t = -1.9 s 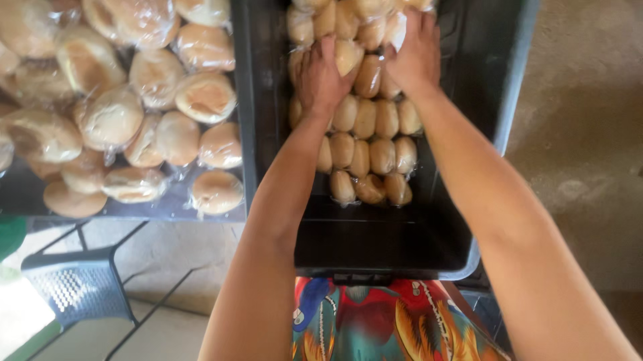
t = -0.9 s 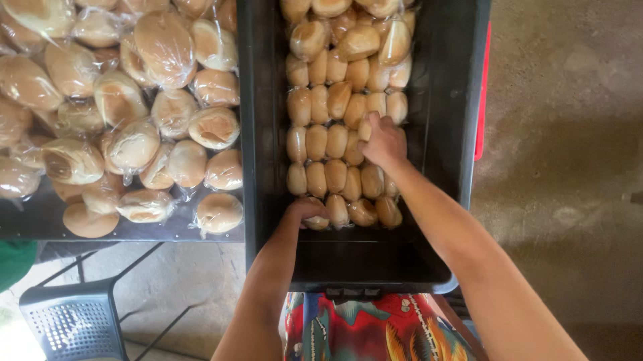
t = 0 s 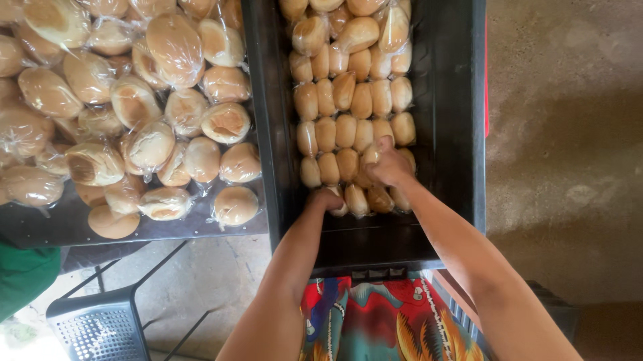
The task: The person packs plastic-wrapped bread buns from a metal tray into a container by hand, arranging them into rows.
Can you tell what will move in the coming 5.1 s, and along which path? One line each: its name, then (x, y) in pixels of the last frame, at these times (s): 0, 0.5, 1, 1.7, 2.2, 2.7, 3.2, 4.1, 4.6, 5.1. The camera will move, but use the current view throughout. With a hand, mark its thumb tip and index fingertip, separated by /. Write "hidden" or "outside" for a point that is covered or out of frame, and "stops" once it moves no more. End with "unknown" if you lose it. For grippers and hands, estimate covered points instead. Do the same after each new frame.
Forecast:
plastic-wrapped bread bun: (335, 204) hidden hidden hidden hidden hidden (314, 192) stops
plastic-wrapped bread bun: (372, 157) (322, 195) (327, 192) (330, 198) (327, 195) (324, 196) (334, 190) stops
plastic-wrapped bread bun: (358, 34) (358, 34) (358, 34) (358, 34) (358, 34) (358, 34) (358, 34) (352, 91) (387, 181) (366, 154)
plastic-wrapped bread bun: (394, 29) (394, 29) (394, 29) (394, 29) (394, 29) (394, 29) (394, 29) (385, 96) (423, 142) (426, 137)
left hand: (339, 207)/(334, 196) (325, 185)/(319, 178) (325, 189)/(319, 182) (327, 193)/(319, 187) (325, 188)/(318, 184) (330, 186)/(323, 184) (348, 85)/(340, 68) (359, 106)/(337, 91) (387, 183)/(380, 163) (368, 163)/(374, 160)
right hand: (367, 168)/(381, 145) (305, 218)/(308, 195) (302, 221)/(302, 207) (299, 226)/(300, 217) (299, 223)/(301, 217) (302, 227)/(305, 225) (370, 93)/(396, 66) (397, 98)/(394, 85) (416, 154)/(426, 127) (420, 152)/(433, 126)

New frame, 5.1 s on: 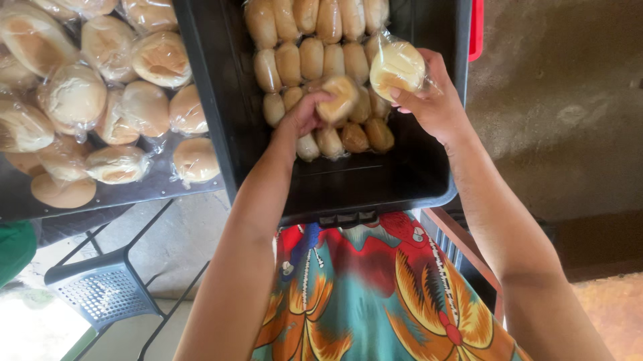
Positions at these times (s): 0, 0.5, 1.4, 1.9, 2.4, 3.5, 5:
plastic-wrapped bread bun: (337, 98) (363, 139) (364, 142) (370, 149) stops
plastic-wrapped bread bun: (397, 69) (387, 142) (394, 148) stops
plastic-wrapped bread bun: hidden hidden hidden outside outside (293, 149) (351, 152)
plastic-wrapped bread bun: hidden hidden hidden hidden hidden (323, 110) (299, 130)
left hand: (339, 108)/(348, 105) (374, 160)/(359, 144) (367, 155)/(357, 152) outside outside (309, 156)/(286, 121) (328, 156)/(285, 118)
right hand: (391, 91)/(408, 56) (397, 137)/(373, 133) (354, 92)/(358, 71) unknown

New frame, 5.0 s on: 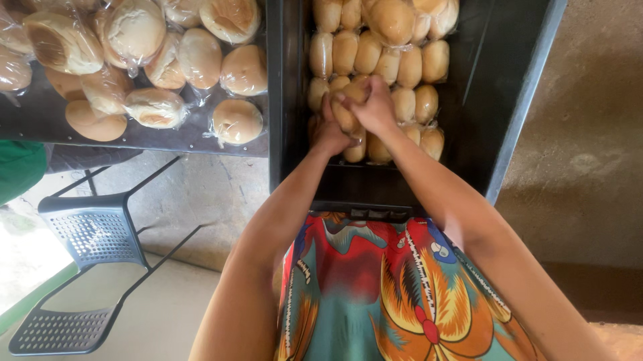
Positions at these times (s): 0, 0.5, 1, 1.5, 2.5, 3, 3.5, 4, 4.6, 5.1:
plastic-wrapped bread bun: (349, 104) (361, 140) (363, 134) (363, 138) (364, 147) (368, 137) stops
plastic-wrapped bread bun: hidden hidden hidden (310, 131) (333, 133) (345, 134) stops
plastic-wrapped bread bun: (392, 20) (392, 20) (392, 20) (392, 20) (392, 20) (410, 12) (394, 36) (421, 101) (424, 96) (415, 99)
plastic-wrapped bread bun: outside outside outside outside outside outside (434, 13) (443, 97) (448, 86) (448, 89)
left hand: (361, 142)/(324, 95) (362, 136)/(336, 117) (362, 162)/(356, 130) (358, 169)/(353, 133) (378, 153)/(380, 115) (399, 58)/(402, 25) (402, 57)/(378, 18) (426, 124)/(421, 99) (417, 119)/(422, 73) (423, 126)/(406, 82)

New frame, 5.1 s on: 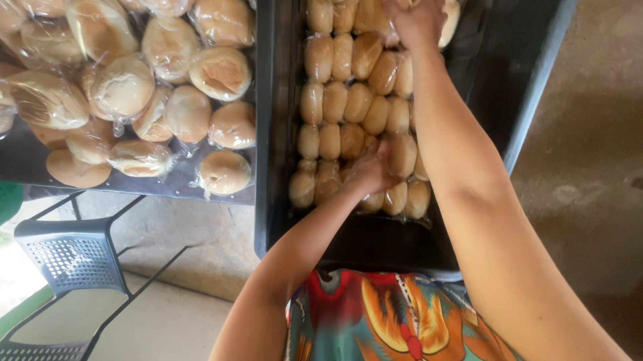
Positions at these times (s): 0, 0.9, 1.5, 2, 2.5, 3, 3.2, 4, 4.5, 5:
plastic-wrapped bread bun: (400, 8) (375, 136) (381, 149) (389, 139) (385, 140) stops
plastic-wrapped bread bun: hidden outside (357, 138) hidden hidden hidden (308, 177) stops
plastic-wrapped bread bun: (224, 171) (224, 171) (224, 171) (224, 171) (232, 161) (167, 221) (246, 193) (337, 123) hidden hidden
plastic-wrapped bread bun: (232, 124) (232, 124) (232, 124) (232, 124) (229, 122) (239, 141) (397, 144) (384, 131) (307, 151) (312, 145)
left hand: (408, 181)/(391, 136) outside (369, 139)/(349, 117) (359, 125)/(349, 115) (240, 189)/(218, 160) (111, 247)/(137, 205) (235, 214)/(228, 165) (371, 139)/(369, 125) (388, 143)/(379, 129) (371, 143)/(362, 115)
right hand: (388, 2)/outside (370, 132)/(386, 105) (379, 128)/(383, 128) (351, 168)/(355, 138) (232, 145)/(216, 126) (243, 174)/(232, 119) (406, 147)/(375, 122) (408, 106)/(400, 91) (307, 155)/(306, 119) (360, 125)/(374, 117)

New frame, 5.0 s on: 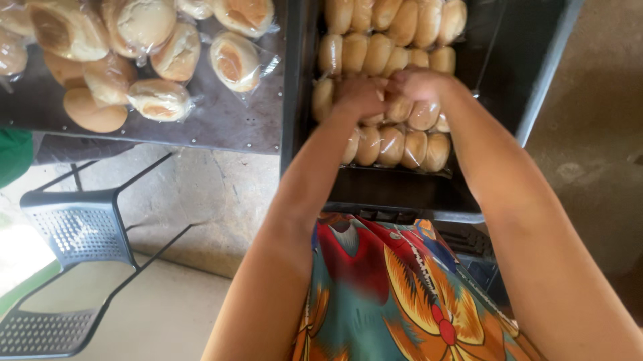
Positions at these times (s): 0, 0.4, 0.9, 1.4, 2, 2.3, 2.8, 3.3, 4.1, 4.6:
plastic-wrapped bread bun: hidden hidden hidden hidden outside outside (456, 57) (448, 60) stops
plastic-wrapped bread bun: (235, 61) (235, 61) (235, 61) (235, 61) (235, 61) (235, 61) (235, 61) (235, 61) (307, 129) (342, 157)
plastic-wrapped bread bun: (160, 99) (160, 99) (160, 99) (160, 99) (160, 99) (160, 99) (160, 99) (160, 99) (160, 99) (181, 116)
left hand: (389, 102)/(379, 76) (374, 125)/(383, 80) (395, 133)/(397, 76) (400, 127)/(401, 99) (415, 132)/(410, 105) (409, 127)/(403, 95) (405, 130)/(399, 100) (327, 102)/(321, 90) (276, 96)/(286, 99) (193, 134)/(163, 103)
right hand: (379, 83)/(390, 80) (387, 122)/(399, 81) (417, 93)/(422, 70) (403, 113)/(420, 85) outside outside (451, 62)/(461, 51) (443, 67)/(456, 46) (310, 154)/(303, 102) (364, 169)/(343, 131)

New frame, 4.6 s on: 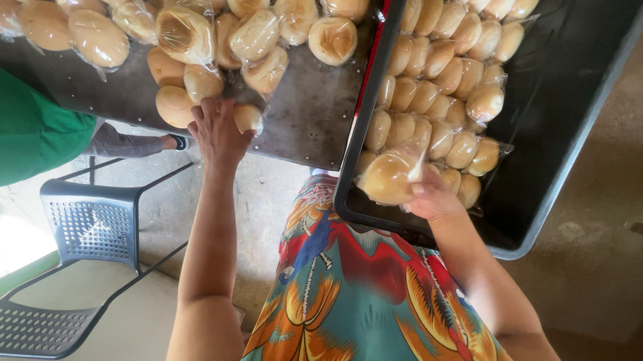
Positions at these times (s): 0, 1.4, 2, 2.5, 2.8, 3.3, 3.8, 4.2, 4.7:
plastic-wrapped bread bun: (484, 102) (484, 102) (484, 102) (484, 102) (491, 103) (502, 103) (514, 104) (514, 114) (514, 114)
plastic-wrapped bread bun: (390, 176) (407, 176) (474, 71) (473, 112) (475, 123) (466, 126) (483, 107) (486, 111) (486, 111)
plastic-wrapped bread bun: (244, 118) (453, 183) (505, 72) hidden hidden hidden hidden hidden hidden
plastic-wrapped bread bun: (333, 40) (355, 47) (455, 52) (449, 107) (456, 117) (447, 119) (457, 108) stops
plastic-wrapped bread bun: (254, 35) (254, 35) (254, 35) (254, 35) (254, 35) (254, 35) (254, 35) (265, 21) (399, 174)
left hand: (251, 136)/(233, 104) (356, 64)/(338, 34) (470, 47)/(456, 18) (461, 85)/(443, 70) (477, 97)/(464, 88) (465, 94)/(446, 84) (404, 65)/(389, 28) (278, 42)/outside (266, 63)/(255, 58)
right hand: (415, 189)/(394, 153) (485, 181)/(448, 152) (470, 71)/(495, 56) (477, 79)/(479, 83) (481, 97)/(482, 92) (475, 95)/(486, 96) (482, 122)/(495, 109) (402, 151)/(409, 128) (418, 167)/(408, 140)

